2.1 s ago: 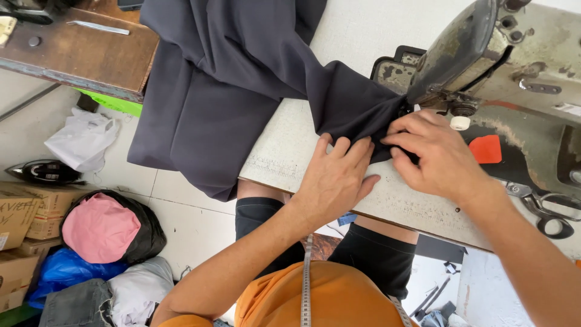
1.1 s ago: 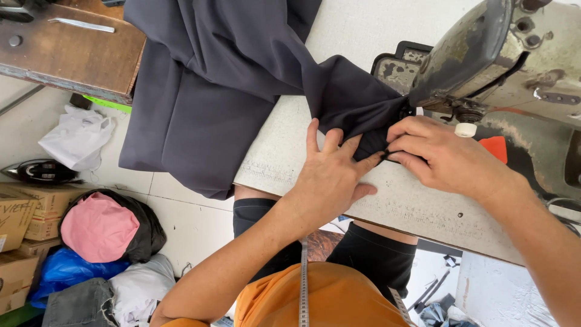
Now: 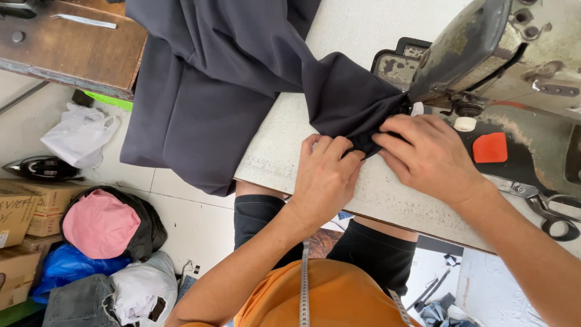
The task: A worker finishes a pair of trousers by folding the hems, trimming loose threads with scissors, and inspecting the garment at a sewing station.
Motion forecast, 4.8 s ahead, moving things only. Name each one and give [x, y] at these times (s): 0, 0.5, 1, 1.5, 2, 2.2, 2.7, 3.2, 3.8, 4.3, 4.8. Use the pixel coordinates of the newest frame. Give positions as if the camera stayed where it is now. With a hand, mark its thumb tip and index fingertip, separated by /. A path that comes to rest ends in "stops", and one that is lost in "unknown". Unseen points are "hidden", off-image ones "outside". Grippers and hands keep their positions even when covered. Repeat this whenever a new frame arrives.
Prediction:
dark gray trousers: [242, 74] [240, 76] [237, 78] [239, 81] [247, 82] [244, 87] [245, 83] [245, 80] [247, 78] [247, 73] [264, 73]
left hand: [359, 160]/[360, 156] [357, 153]/[360, 149] [357, 152]/[357, 150] [357, 152]/[347, 161] [364, 158]/[354, 169] [396, 176]/[381, 180] [396, 168]/[386, 159] [416, 172]/[401, 162] [396, 173]/[397, 140] [403, 134]/[392, 138] [402, 134]/[393, 139]
right hand: [378, 145]/[380, 138] [389, 137]/[390, 138] [383, 140]/[368, 144] [377, 143]/[377, 139] [386, 146]/[376, 148] [396, 169]/[391, 162] [405, 172]/[404, 170] [406, 163]/[406, 159] [405, 168]/[407, 166] [403, 178]/[404, 169] [409, 178]/[406, 171]

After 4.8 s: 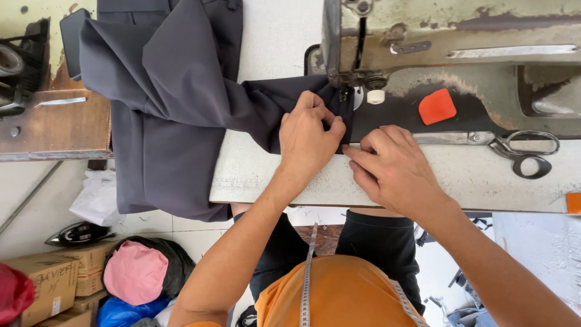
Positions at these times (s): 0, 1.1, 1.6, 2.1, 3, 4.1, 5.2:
dark gray trousers: [189, 107] [179, 119] [177, 106] [166, 112] [167, 113] [172, 121] [168, 124]
left hand: [337, 122]/[332, 128] [340, 167]/[334, 142] [335, 142]/[331, 126] [303, 106]/[297, 86] [183, 130]/[183, 134] [332, 155]/[323, 156] [334, 154]/[327, 165]
right hand: [352, 161]/[351, 154] [356, 147]/[347, 141] [355, 139]/[345, 119] [350, 140]/[342, 118] [325, 162]/[313, 159] [349, 132]/[342, 130] [340, 151]/[331, 141]

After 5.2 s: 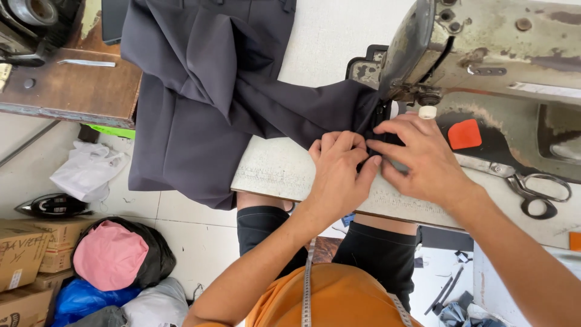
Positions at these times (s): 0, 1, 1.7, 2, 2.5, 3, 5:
dark gray trousers: [218, 102] [219, 92] [219, 98] [219, 93] [219, 92] [213, 98] [219, 90]
left hand: [376, 159]/[364, 169] [351, 110]/[350, 113] [376, 175]/[372, 178] [373, 168]/[362, 147] [369, 128]/[354, 127] [376, 158]/[370, 139] [374, 135]/[369, 126]
right hand: [378, 158]/[372, 148] [380, 143]/[384, 148] [382, 165]/[386, 171] [377, 167]/[374, 167] [381, 144]/[379, 145] [378, 148]/[384, 152] unknown

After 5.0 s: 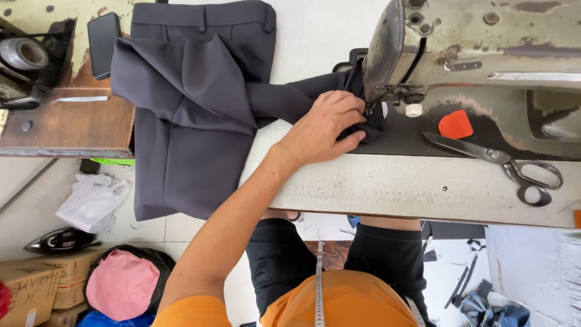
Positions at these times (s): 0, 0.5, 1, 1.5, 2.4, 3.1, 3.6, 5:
dark gray trousers: [207, 109] [206, 107] [202, 108] [188, 109] [198, 144] [197, 149] [201, 144] [212, 144]
large metal scissors: [497, 157] [497, 157] [497, 157] [497, 157] [413, 183] [328, 230] [354, 222] [343, 240]
left hand: [364, 135]/[358, 127] [355, 112]/[353, 105] [315, 116]/[314, 117] [265, 121]/[268, 110] [306, 217]/[299, 225] [293, 226]/[290, 231] [302, 227]/[280, 245] [306, 199]/[308, 204]

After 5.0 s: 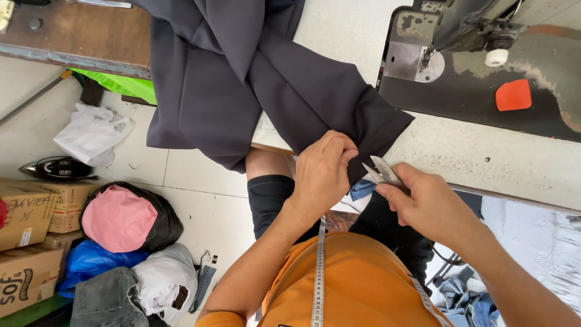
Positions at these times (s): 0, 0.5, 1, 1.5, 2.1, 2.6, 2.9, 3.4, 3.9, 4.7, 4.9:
dark gray trousers: [243, 80] [243, 79] [243, 79] [241, 67] [213, 55] [211, 68] [212, 86] [128, 186] [143, 205] [272, 113] [292, 122]
large metal scissors: [399, 186] [384, 180] [514, 131] outside outside outside hidden hidden hidden hidden hidden
left hand: [349, 147]/[349, 154] [359, 152]/[354, 159] [298, 214]/[286, 230] [304, 178]/[294, 169] [122, 157]/[154, 152] [327, 63]/[291, 12] [289, 87]/[286, 60] outside outside [116, 117]/[108, 106] [184, 100]/[167, 84]
right hand: [382, 188]/[392, 200] [370, 177]/[376, 178] [505, 135]/[502, 113] [409, 148]/[409, 163] [497, 196]/[486, 182] unknown

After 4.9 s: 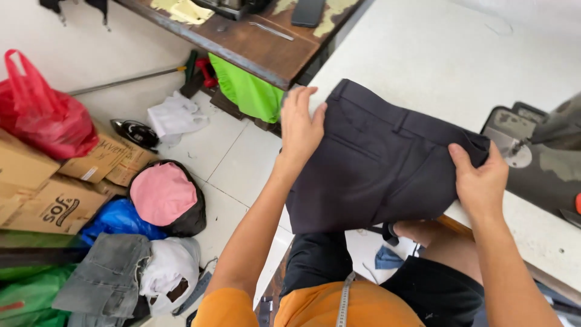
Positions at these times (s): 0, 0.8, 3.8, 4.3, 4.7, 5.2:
dark gray trousers: [377, 162] [377, 165] [455, 197] [454, 219] [421, 201] [399, 140]
left hand: [323, 108]/[319, 93] [227, 107]/[226, 101] [366, 90]/[355, 72] [373, 55]/[347, 41] outside [442, 99]/[433, 83]

